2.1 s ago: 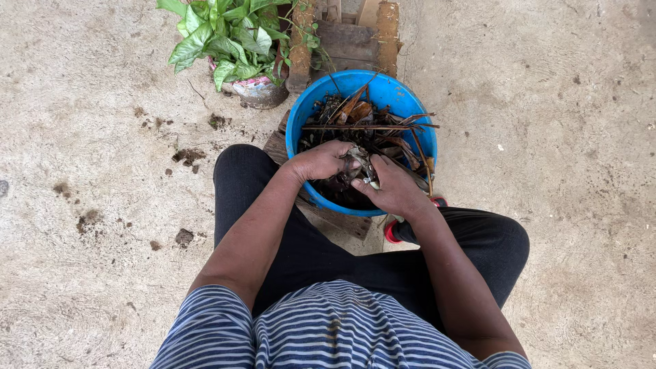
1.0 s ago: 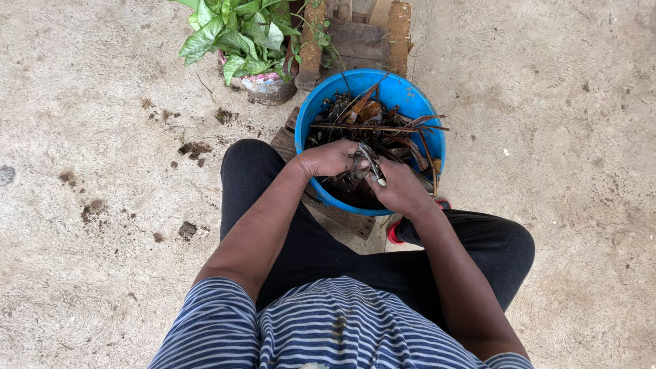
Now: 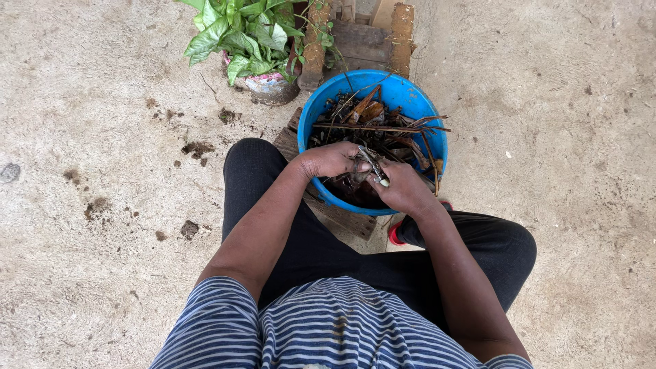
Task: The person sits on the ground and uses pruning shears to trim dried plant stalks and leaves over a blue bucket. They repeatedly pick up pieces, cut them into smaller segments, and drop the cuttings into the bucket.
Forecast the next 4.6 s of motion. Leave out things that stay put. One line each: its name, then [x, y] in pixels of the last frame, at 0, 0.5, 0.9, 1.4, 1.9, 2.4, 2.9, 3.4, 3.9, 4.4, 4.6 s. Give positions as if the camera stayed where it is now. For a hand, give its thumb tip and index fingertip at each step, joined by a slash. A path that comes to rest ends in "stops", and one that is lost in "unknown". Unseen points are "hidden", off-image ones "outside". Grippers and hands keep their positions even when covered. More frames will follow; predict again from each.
pruning shears with pale handles: [378, 172] [378, 172] [380, 172] [390, 164] [389, 156] [398, 153] [400, 151] [407, 153] [404, 163] [393, 164] [396, 161]
bunch of dried leaves: [360, 170] [361, 169] [363, 168] [365, 155] [371, 147] [380, 152] [385, 148] [376, 143] [371, 147] stops
left hand: [370, 167]/[363, 173] [373, 171]/[373, 173] [371, 171]/[373, 173] [371, 153]/[375, 150] [379, 141]/[378, 138] [380, 150]/[388, 135] [383, 147]/[378, 135] [375, 140]/[378, 129] [369, 142]/[371, 132] [376, 148]/[376, 134] [376, 149]/[379, 139]
right hand: [367, 180]/[371, 172] [367, 181]/[371, 167] [369, 181]/[373, 172] [375, 172]/[387, 167] [374, 159]/[380, 150] [378, 151]/[384, 144] [381, 151]/[386, 141] [389, 157]/[399, 137] [391, 174]/[407, 151] [385, 167]/[397, 150] [386, 162]/[397, 148]

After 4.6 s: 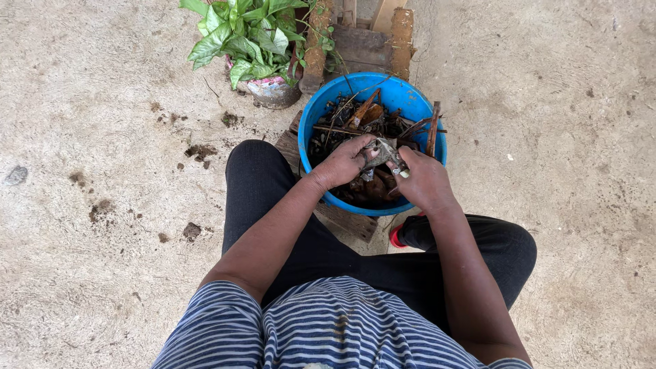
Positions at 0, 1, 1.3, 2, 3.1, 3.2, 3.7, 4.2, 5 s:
pruning shears with pale handles: [398, 164] [399, 168] [403, 168] [394, 167] [469, 277] [484, 276] [484, 240] [407, 175] [406, 181]
bunch of dried leaves: [376, 154] [375, 162] [376, 157] [377, 159] [364, 167] [369, 165] [378, 164] [382, 163] [380, 168]
left hand: [378, 152]/[381, 142] [378, 163]/[387, 155] [373, 151]/[374, 138] [377, 150]/[375, 135] [365, 161]/[360, 151] [367, 161]/[363, 152] [371, 162]/[374, 150] [381, 157]/[384, 149] [377, 161]/[380, 151]
right hand: [388, 165]/[399, 151] [387, 174]/[394, 165] [390, 178]/[401, 157] [384, 174]/[397, 155] [343, 284]/[373, 301] [347, 278]/[379, 308] [474, 235]/[497, 210] [395, 186]/[413, 161] [391, 189]/[405, 170]

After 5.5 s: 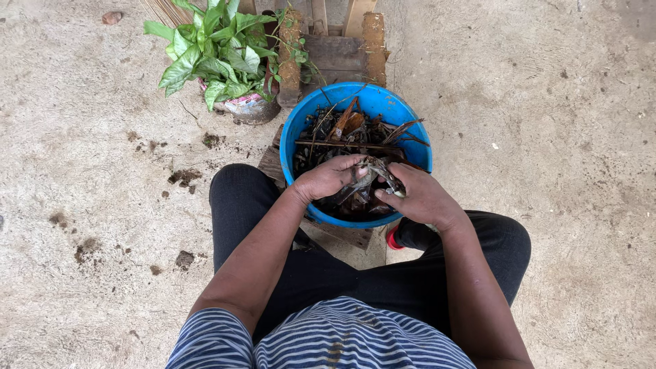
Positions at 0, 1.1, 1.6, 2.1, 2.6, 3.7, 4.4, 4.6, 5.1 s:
pruning shears with pale handles: [392, 182] [381, 173] stops
bunch of dried leaves: [362, 178] [358, 154] [361, 159] [363, 163] [361, 164] [363, 161] [362, 164] stops
left hand: [367, 169]/[379, 164] [348, 153]/[354, 138] [359, 157]/[364, 147] [360, 163]/[367, 148] [362, 160]/[366, 148] [360, 159]/[360, 139] [360, 164]/[367, 157] [361, 163]/[366, 159] [357, 167]/[370, 158]
right hand: [376, 194]/[383, 180] [371, 184]/[386, 150] [371, 180]/[382, 157] [370, 183]/[382, 160] [376, 178]/[384, 166] [368, 181]/[379, 161] stops

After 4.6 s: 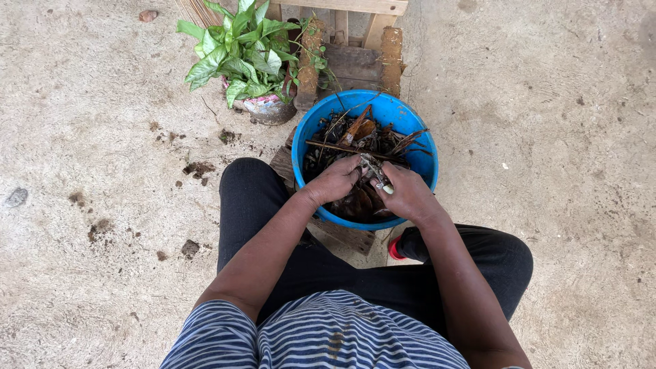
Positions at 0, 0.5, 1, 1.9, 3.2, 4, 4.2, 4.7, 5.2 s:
pruning shears with pale handles: [380, 179] [381, 179] [391, 169] [383, 172] [391, 157] [408, 167] [405, 166] [393, 157] [392, 157]
bunch of dried leaves: [366, 170] [364, 172] [349, 164] [356, 158] [354, 163] [361, 167] [362, 167] [347, 164] [350, 157]
left hand: [365, 169]/[370, 166] [361, 173]/[374, 165] [351, 151]/[356, 142] [355, 153]/[358, 138] [368, 143]/[378, 131] [379, 149]/[379, 145] [384, 149]/[385, 148] [370, 147]/[368, 151] [369, 136]/[370, 140]
right hand: [371, 185]/[382, 175] [373, 184]/[379, 171] [377, 185]/[394, 142] [372, 188]/[385, 157] [385, 172]/[393, 147] [403, 183]/[410, 166] [397, 179]/[406, 164] [384, 169]/[393, 156] [380, 171]/[388, 150]

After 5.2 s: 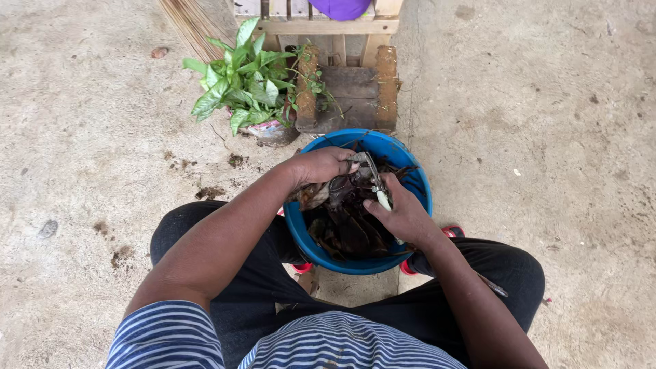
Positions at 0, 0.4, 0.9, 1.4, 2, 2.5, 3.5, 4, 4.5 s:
pruning shears with pale handles: [378, 189] [381, 191] [383, 199] [368, 200] [364, 205] [371, 210] [363, 208] stops
bunch of dried leaves: [340, 188] [341, 190] [343, 185] [331, 195] [327, 200] [325, 190] [326, 200] stops
left hand: [357, 166]/[360, 167] [361, 167]/[366, 159] [357, 161]/[361, 153] [350, 180]/[352, 182] [348, 188]/[348, 191] [342, 175]/[341, 174] [349, 189]/[348, 185] [346, 189]/[344, 188] [349, 183]/[346, 178]
right hand: [366, 204]/[375, 180] [367, 208]/[376, 181] [370, 217]/[375, 194] [355, 210]/[358, 193] [352, 217]/[355, 206] [358, 221]/[354, 210] [350, 217]/[347, 213] stops

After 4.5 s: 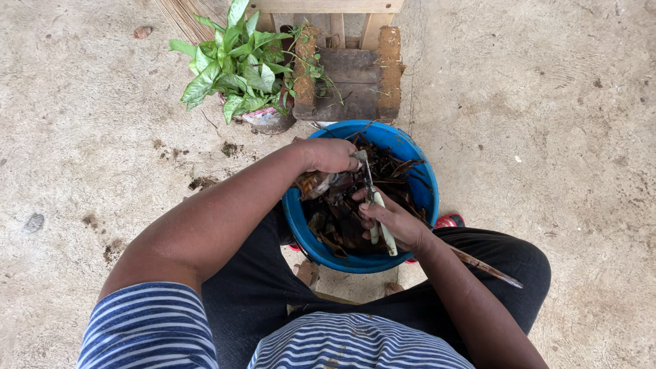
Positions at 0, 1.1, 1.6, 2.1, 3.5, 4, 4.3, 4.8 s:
pruning shears with pale handles: [374, 195] [380, 186] [378, 188] [377, 192] [380, 185] [380, 184] [380, 177] [403, 140]
bunch of dried leaves: [334, 181] [340, 180] [339, 180] [335, 166] [340, 182] [339, 180] [340, 173] [341, 130]
left hand: [358, 168]/[354, 163] [368, 168]/[358, 165] [361, 171]/[358, 175] [359, 156]/[344, 152] [367, 166]/[358, 165] [365, 170]/[360, 175] [364, 159]/[361, 166] [353, 104]/[350, 113]
right hand: [362, 208]/[355, 198] [366, 194]/[360, 195] [364, 194]/[359, 196] [364, 201]/[357, 198] [367, 190]/[360, 188] [365, 187]/[359, 191] [364, 184]/[369, 188] [385, 141]/[398, 130]

